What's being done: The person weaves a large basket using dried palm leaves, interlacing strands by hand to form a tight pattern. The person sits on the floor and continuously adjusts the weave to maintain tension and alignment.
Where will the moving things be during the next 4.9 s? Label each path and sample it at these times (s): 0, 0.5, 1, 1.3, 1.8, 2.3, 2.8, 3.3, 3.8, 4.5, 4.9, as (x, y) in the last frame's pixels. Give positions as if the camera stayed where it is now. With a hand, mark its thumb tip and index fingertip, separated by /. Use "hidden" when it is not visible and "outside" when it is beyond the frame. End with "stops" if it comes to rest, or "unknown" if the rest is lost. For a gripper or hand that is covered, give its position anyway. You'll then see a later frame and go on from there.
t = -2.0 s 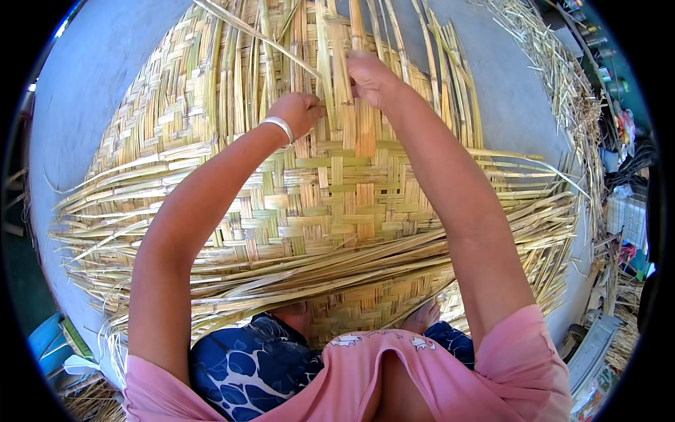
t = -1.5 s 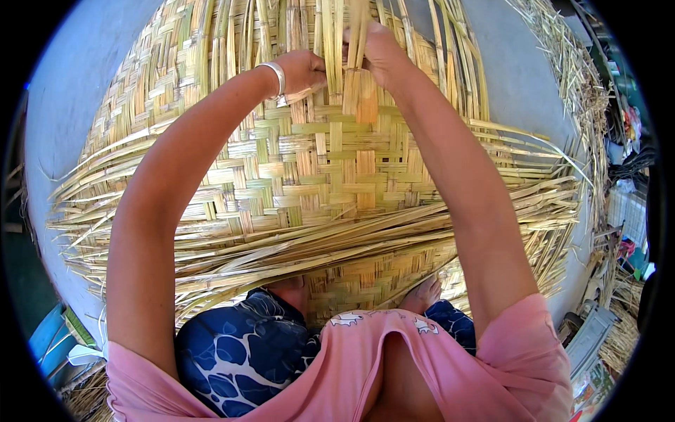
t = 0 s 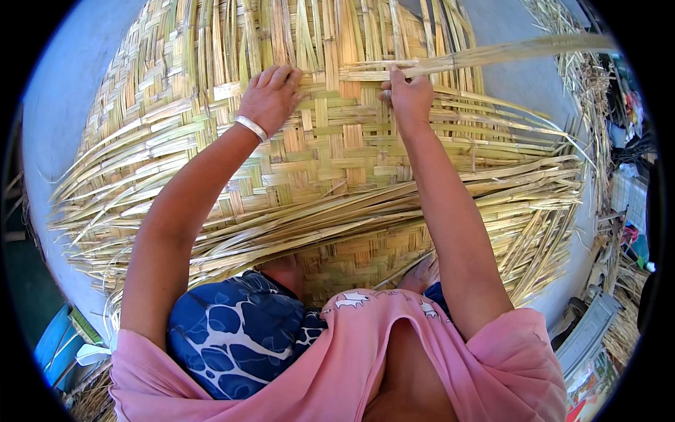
long pale flat reed strip: (435, 64) (440, 79) stops
yellow-green flat reed strip: (305, 30) (305, 30) (311, 17) (313, 16) (312, 7) outside outside (309, 26) (296, 30) (330, 26) (320, 26)
left hand: (298, 95)/(298, 71) (303, 53)/(301, 45) (323, 46)/(311, 48) (333, 45)/(319, 45) (324, 45)/(313, 44) (317, 49)/(316, 50) (308, 86)/(299, 95) (315, 78)/(303, 87) (311, 78)/(303, 88) (310, 75)/(303, 86) (319, 76)/(303, 87)
right hand: (392, 67)/(392, 84) (364, 89)/(370, 98) (354, 87)/(363, 87) (355, 87)/(364, 86) (355, 85)/(363, 85) (306, 28)/(319, 21) (306, 32)/(305, 28) (303, 30)/(312, 31) (301, 58)/(312, 54) (315, 44)/(338, 54) (309, 27)/(321, 26)

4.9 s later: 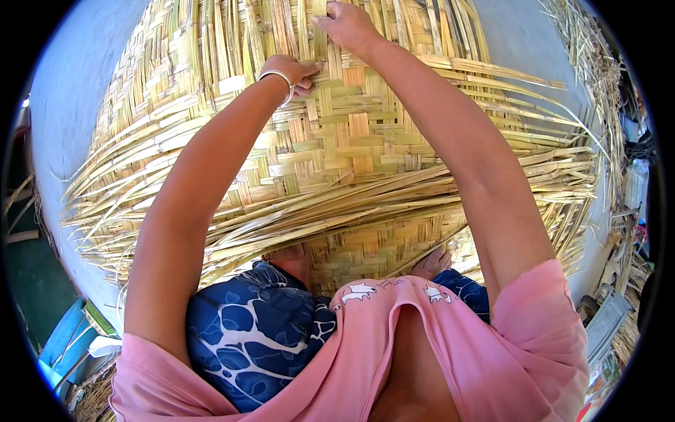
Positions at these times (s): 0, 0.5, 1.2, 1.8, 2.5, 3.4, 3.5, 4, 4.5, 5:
yellow-green flat reed strip: (319, 16) (327, 19) (328, 20) (336, 22) (380, 25) (336, 27) (326, 24) (313, 24) (322, 23) (329, 22)
left hand: (323, 65)/(308, 77) (319, 67)/(307, 78) (328, 68)/(311, 76) (325, 68)/(310, 77) (327, 67)/(313, 76) (323, 83)/(325, 90) (323, 93)/(325, 100) (320, 87)/(320, 91) (309, 72)/(312, 74) (310, 76)/(319, 85)
right hand: (310, 18)/(322, 16) (320, 49)/(332, 54) (325, 18)/(329, 19) (325, 41)/(328, 43) (342, 47)/(339, 47) (320, 42)/(320, 44) (309, 49)/(317, 52) (304, 70)/(313, 71) (309, 46)/(316, 44) (309, 48)/(317, 49)

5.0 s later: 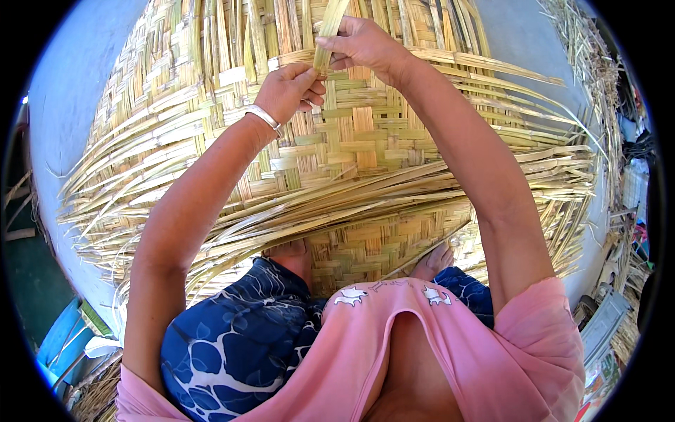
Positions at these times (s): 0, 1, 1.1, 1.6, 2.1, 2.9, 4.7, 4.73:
yellow-green flat reed strip: (334, 15) (308, 26) (316, 24) (315, 27) (364, 18) (355, 23) (329, 27) (328, 27)
left hand: (314, 68)/(323, 78) (294, 110)/(307, 101) (291, 103)/(305, 97) (290, 93)/(300, 104) (295, 69)/(299, 78) (305, 75)/(312, 85) (314, 75)/(311, 68) (313, 74)/(311, 68)
right hand: (315, 39)/(321, 42) (287, 51)/(298, 54) (292, 56)/(303, 59) (290, 74)/(300, 71) (308, 43)/(307, 45) (314, 54)/(315, 57) (320, 47)/(330, 48) (320, 48)/(330, 48)

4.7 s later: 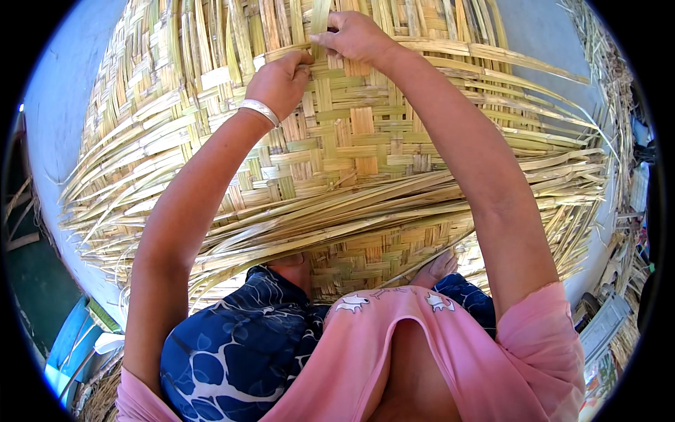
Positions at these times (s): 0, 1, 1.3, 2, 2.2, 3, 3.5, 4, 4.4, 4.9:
yellow-green flat reed strip: (320, 15) (308, 14) (309, 13) (309, 17) (311, 17) (302, 8) stops
left hand: (305, 70)/(303, 62) outside outside (313, 1)/(305, 3) outside/(308, 3) (300, 79)/(289, 48) (303, 81)/(294, 52) (303, 82)/(293, 52) (292, 126)/(275, 87) (328, 229)/(314, 187)
right hand: (312, 39)/(324, 38) (308, 47)/(322, 41) (311, 36)/(317, 37) (319, 44)/(323, 43) (318, 42)/(325, 40) (363, 44)/(364, 36) (361, 34)/(376, 30) (361, 59)/(355, 50) (407, 104)/(394, 93) (469, 197)/(466, 173)

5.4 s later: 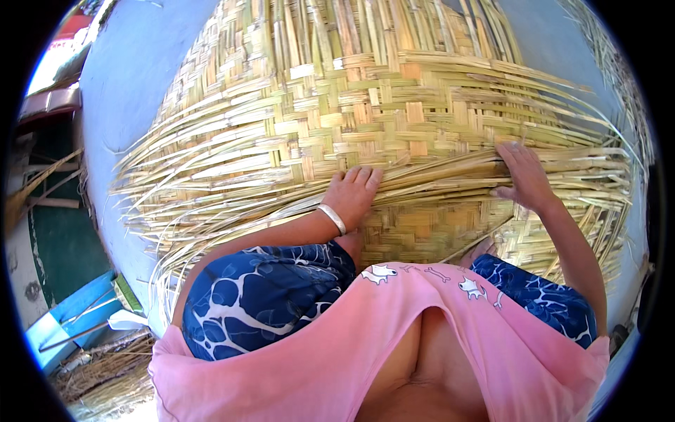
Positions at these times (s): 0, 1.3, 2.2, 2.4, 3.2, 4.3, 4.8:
long pale flat reed strip: (480, 62) (480, 62) (480, 62) (480, 62) (480, 62) (480, 62) (502, 72)
bundle of loose reed strips: (422, 179) (483, 264) (492, 241) (498, 230) stops
bunch of yellow-green reed strips: hidden (520, 109) (520, 109) (520, 109) (520, 109) (520, 109) (532, 119)
left hand: (369, 207)/(377, 168) (355, 256)/(365, 241) (498, 184)/(508, 162) (492, 214)/(502, 200) (492, 210)/(501, 202) (524, 62)/(501, 65) (524, 74)/(504, 71)
right hand: (498, 190)/(500, 146) (509, 231)/(517, 246) (511, 211)/(513, 213) (519, 211)/(521, 206) (527, 177)/(525, 166) (537, 141)/(531, 139) (551, 133)/(545, 131)

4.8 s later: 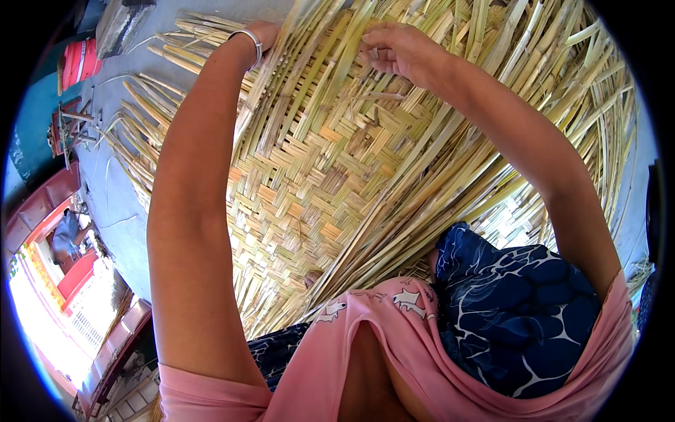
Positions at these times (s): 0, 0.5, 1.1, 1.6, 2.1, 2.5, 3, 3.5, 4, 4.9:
long pale flat reed strip: (283, 47) (286, 53) (330, 51) (399, 57) (420, 98) (424, 120) (428, 110) (411, 62) (381, 46) (350, 46)
bunch of yellow-green reed strips: (332, 58) (335, 56) (372, 47) (374, 15) (380, 40) (366, 40) (354, 45) (374, 25) (368, 31) (342, 30)
left hand: (291, 19)/(284, 41) (316, 40)/(314, 61) (325, 77)/(328, 76) (325, 69)/(332, 78) (307, 76)/(298, 80) (295, 77)/(299, 87) (295, 78)/(296, 86) (318, 66)/(316, 62) (315, 64)/(319, 74) (284, 63)/(293, 74)
right hand: (366, 35)/(363, 39) (360, 27)/(350, 31) (351, 4)/(335, 15) outside/(307, 16) (312, 50)/(324, 43) (306, 56)/(312, 47) (297, 48)/(307, 40) (294, 26)/(293, 31) (380, 12)/(367, 11) (359, 70)/(348, 68)

